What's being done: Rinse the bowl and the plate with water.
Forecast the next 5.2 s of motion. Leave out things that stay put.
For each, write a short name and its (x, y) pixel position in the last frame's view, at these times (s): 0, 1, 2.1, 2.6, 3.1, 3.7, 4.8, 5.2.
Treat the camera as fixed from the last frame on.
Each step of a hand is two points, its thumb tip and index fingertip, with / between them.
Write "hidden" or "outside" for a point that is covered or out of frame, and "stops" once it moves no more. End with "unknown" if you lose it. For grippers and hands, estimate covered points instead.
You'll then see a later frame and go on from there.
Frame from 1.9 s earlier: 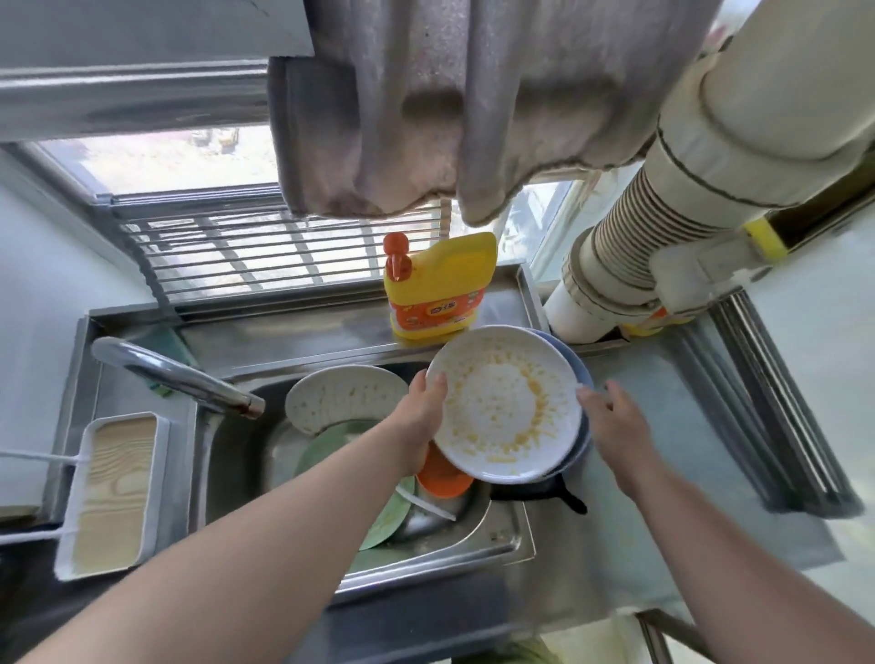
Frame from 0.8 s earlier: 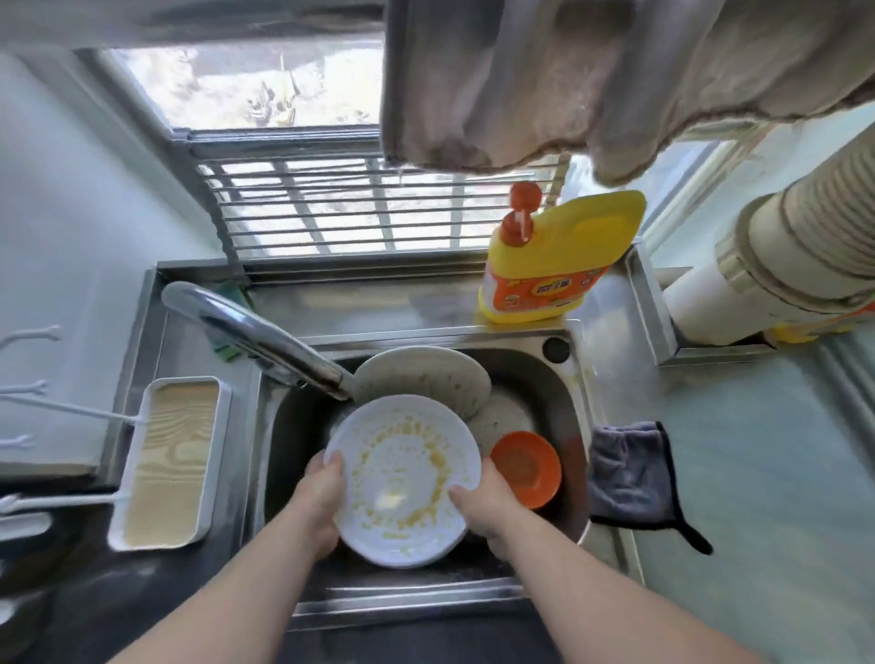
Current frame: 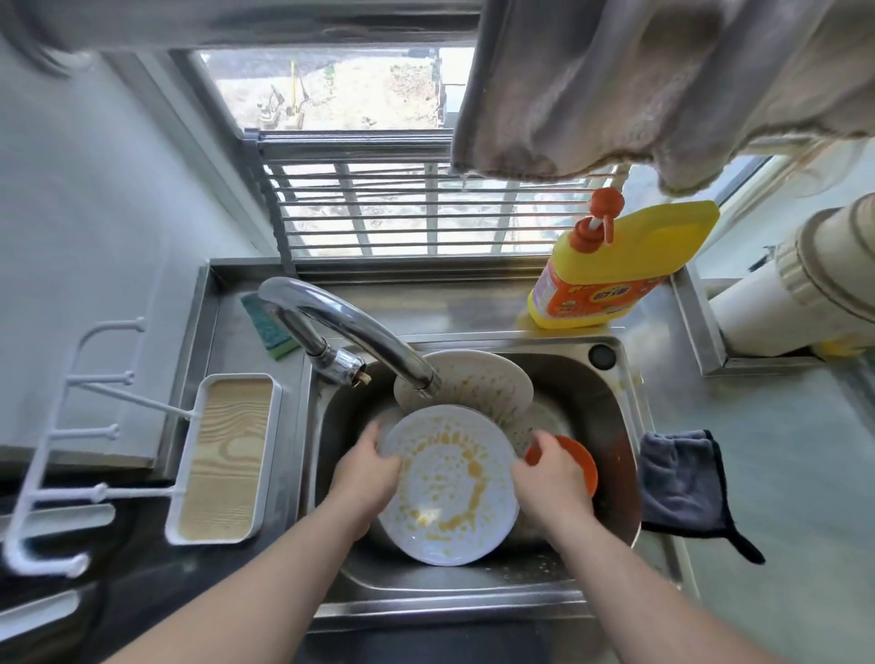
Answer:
large white plate: (465, 387) (536, 406) (540, 495) (571, 499) (580, 492) (597, 511) (580, 496) (572, 493)
small white plate: (447, 481) (446, 513) stops
left hand: (398, 456)/(382, 420) (383, 374)/(389, 380) (387, 374)/(399, 391) (464, 374)/(478, 420) (487, 401)/(482, 418) (472, 440)/(478, 421) (477, 416)/(481, 403) (473, 410)/(485, 406)
right hand: (517, 464)/(524, 434) (590, 412)/(568, 399) (595, 527)/(590, 506) (675, 556)/(676, 538) (686, 542)/(670, 530) (674, 559)/(662, 540) (650, 538)/(637, 515) (641, 536)/(629, 513)

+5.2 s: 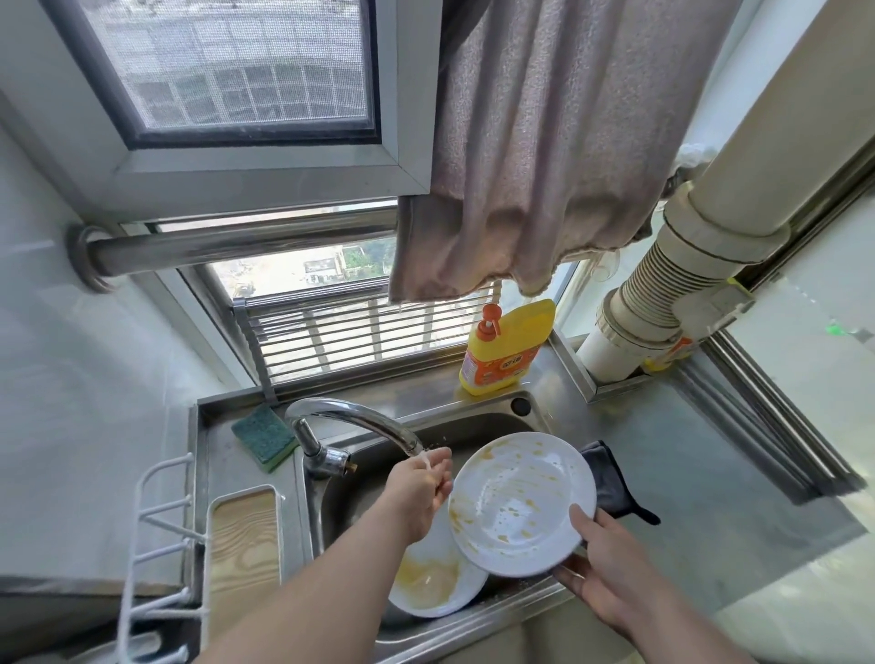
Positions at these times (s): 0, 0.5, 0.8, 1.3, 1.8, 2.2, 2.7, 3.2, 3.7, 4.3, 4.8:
large white plate: (522, 504) (497, 489) (461, 478) (441, 483) (420, 520) (375, 518) (370, 498) (383, 485) (435, 478) (467, 511) (441, 480)
left hand: (442, 465)/(449, 461) (429, 465)/(446, 462) (429, 460)/(432, 475) (381, 458)/(381, 483) (363, 489)/(369, 504) (346, 542)/(337, 531) (342, 558)/(346, 520) (349, 565)/(353, 515) (389, 509)/(394, 494) (408, 483)/(422, 495) (366, 466)/(401, 486)
right hand: (567, 512)/(558, 502) (554, 485)/(538, 481) (512, 449)/(497, 455) (493, 430)/(485, 441) (450, 464)/(454, 462) (399, 439)/(406, 469) (411, 473)/(413, 474) (453, 467)/(452, 457) (479, 441)/(473, 448) (506, 463)/(497, 487) (478, 430)/(471, 452)

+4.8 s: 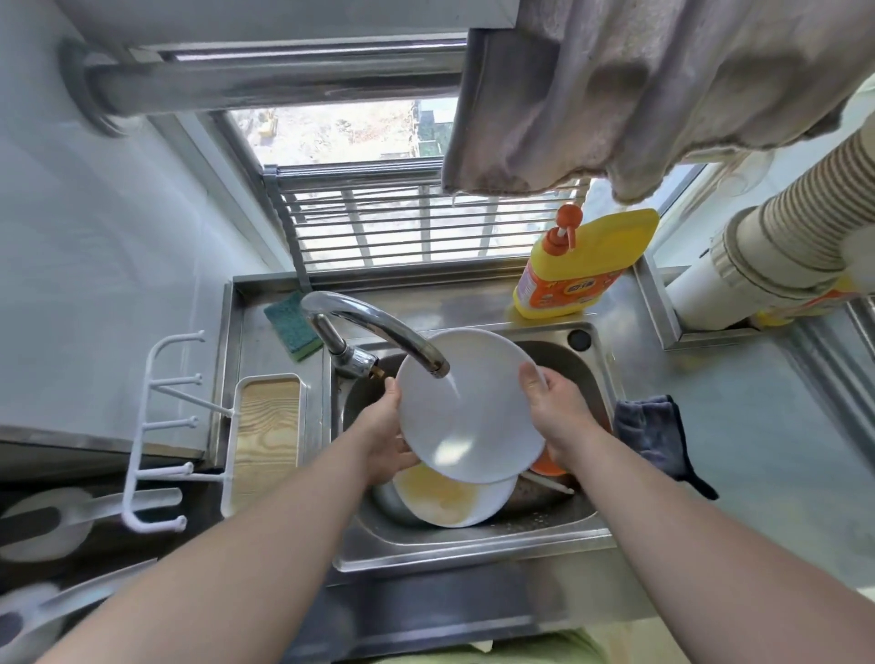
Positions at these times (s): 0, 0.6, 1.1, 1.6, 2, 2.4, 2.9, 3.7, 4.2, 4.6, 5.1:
large white plate: (470, 405) (553, 445) (552, 443) (552, 450) (549, 444) (513, 437) (459, 432) (450, 397) (457, 415) (456, 444) (462, 444)
left hand: (392, 375)/(427, 401) (464, 360)/(468, 391) (468, 383)/(463, 420) (468, 355)/(468, 394) (474, 337)/(478, 370) (438, 398)/(454, 374) (398, 388)/(399, 373) (416, 380)/(443, 389) (407, 408)/(424, 415) (415, 425)/(431, 433) (420, 421)/(437, 432)
right hand: (522, 360)/(510, 383) (629, 404)/(604, 414) (623, 400)/(601, 408) (628, 407)/(604, 417) (629, 404)/(602, 412) (586, 391)/(564, 404) (519, 391)/(505, 411) (457, 455)/(480, 391) (524, 389)/(512, 412) (444, 369)/(437, 393) (439, 339)/(427, 370)

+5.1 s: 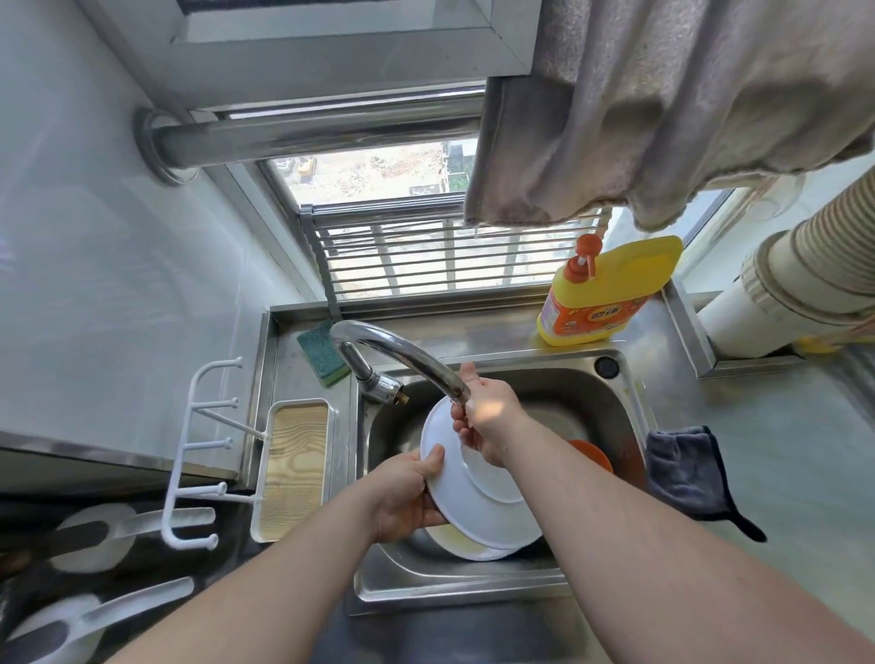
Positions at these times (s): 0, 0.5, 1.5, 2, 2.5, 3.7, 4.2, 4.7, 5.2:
large white plate: (485, 472) (489, 468) (508, 425) (527, 456) (524, 447) (583, 428) (597, 424) (599, 441) (728, 449)
left hand: (443, 448)/(460, 460) (463, 457)/(474, 454) (478, 392)/(485, 407) (484, 431)/(491, 437) (459, 427)/(463, 419) (480, 382)/(494, 407) (522, 420)/(516, 424) (518, 422)/(513, 428) (621, 443)/(634, 441)
right hand: (462, 366)/(450, 396) (543, 447)/(542, 427) (545, 419)/(544, 418) (585, 496)/(571, 472) (563, 489)/(565, 454) (640, 437)/(619, 405) (638, 433)/(627, 395) (639, 446)/(639, 413) (795, 496)/(786, 480)

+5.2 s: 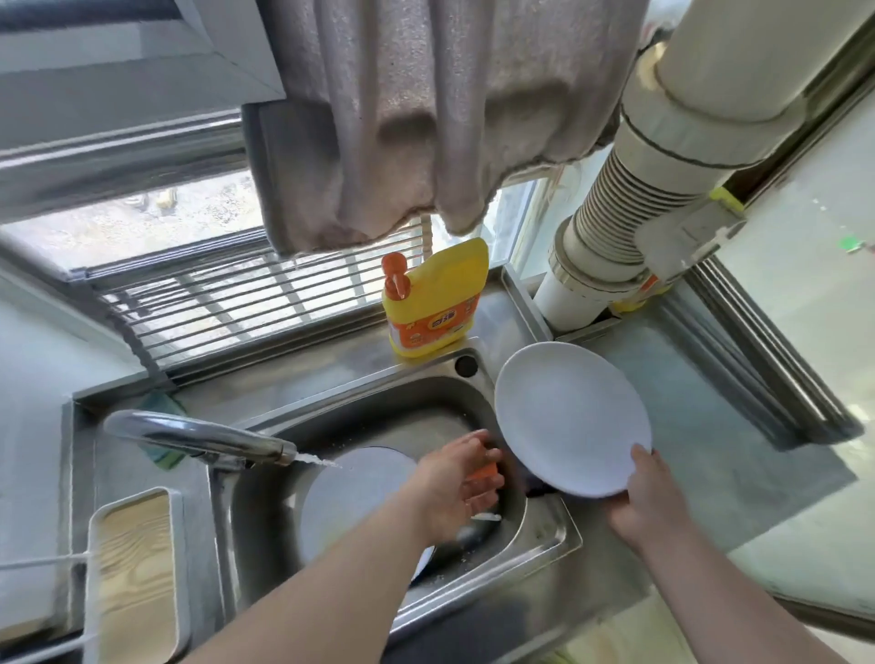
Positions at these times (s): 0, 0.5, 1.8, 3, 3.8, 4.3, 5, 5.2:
large white plate: (573, 419) (658, 418) (650, 423) stops
small white plate: (366, 515) (366, 515) (384, 453) (369, 484) (368, 514) (333, 508) (427, 460) (414, 457)
left hand: (480, 443)/(492, 437) (526, 453)/(531, 439) (327, 466)/(338, 451) (300, 496)/(306, 470) (300, 503)/(316, 515) (252, 519)/(290, 527) (323, 442)/(343, 438) (343, 464)/(346, 453)
right hand: (627, 447)/(620, 433) (671, 476)/(674, 470) (439, 434)/(432, 423) (447, 505)/(425, 482) (415, 465)/(408, 471) (361, 459)/(344, 456) (490, 452)/(480, 430) (475, 459)/(470, 433)

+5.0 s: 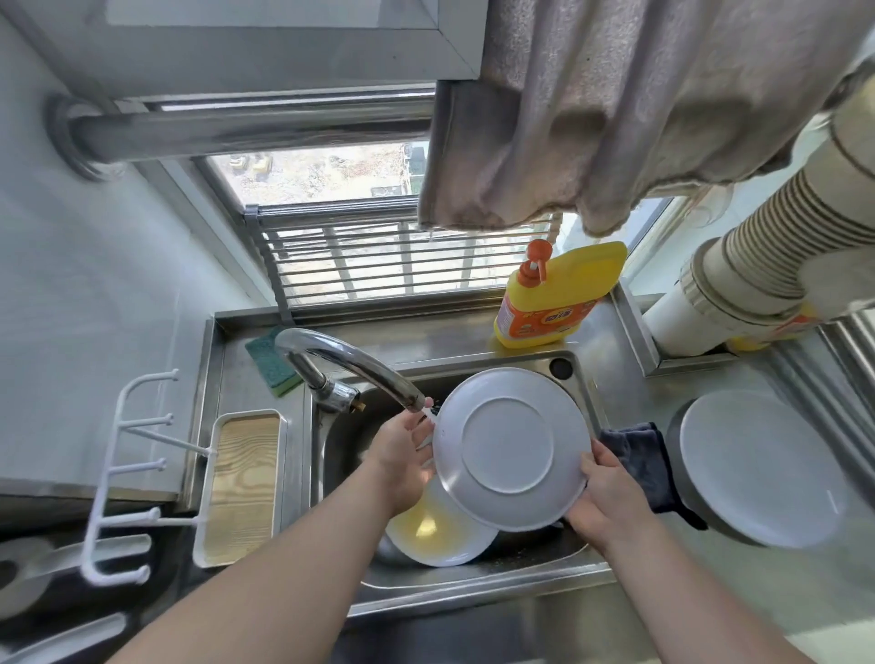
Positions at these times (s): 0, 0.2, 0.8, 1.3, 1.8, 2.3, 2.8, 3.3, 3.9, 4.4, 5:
small white plate: (511, 448) (502, 441) (456, 436) (420, 450) (424, 469) (485, 462) (452, 474) (431, 467) (488, 459) (530, 481) (559, 462)
left hand: (426, 405)/(441, 406) (438, 431)/(438, 421) (402, 432)/(411, 434) (408, 448)/(399, 468) (397, 454)/(388, 434) (423, 427)/(436, 430) (414, 478)/(423, 483) (393, 498)/(398, 461) (458, 483)/(486, 486) (478, 509)/(492, 508) (490, 469)/(505, 467)
right hand: (580, 455)/(571, 432) (562, 458)/(560, 432) (505, 451)/(501, 449) (411, 487)/(429, 456) (454, 434)/(471, 432) (547, 418)/(535, 422) (488, 489)/(485, 490) (482, 491)/(492, 463) (515, 443)/(521, 434) (558, 482)/(579, 443) (625, 498)/(613, 452)

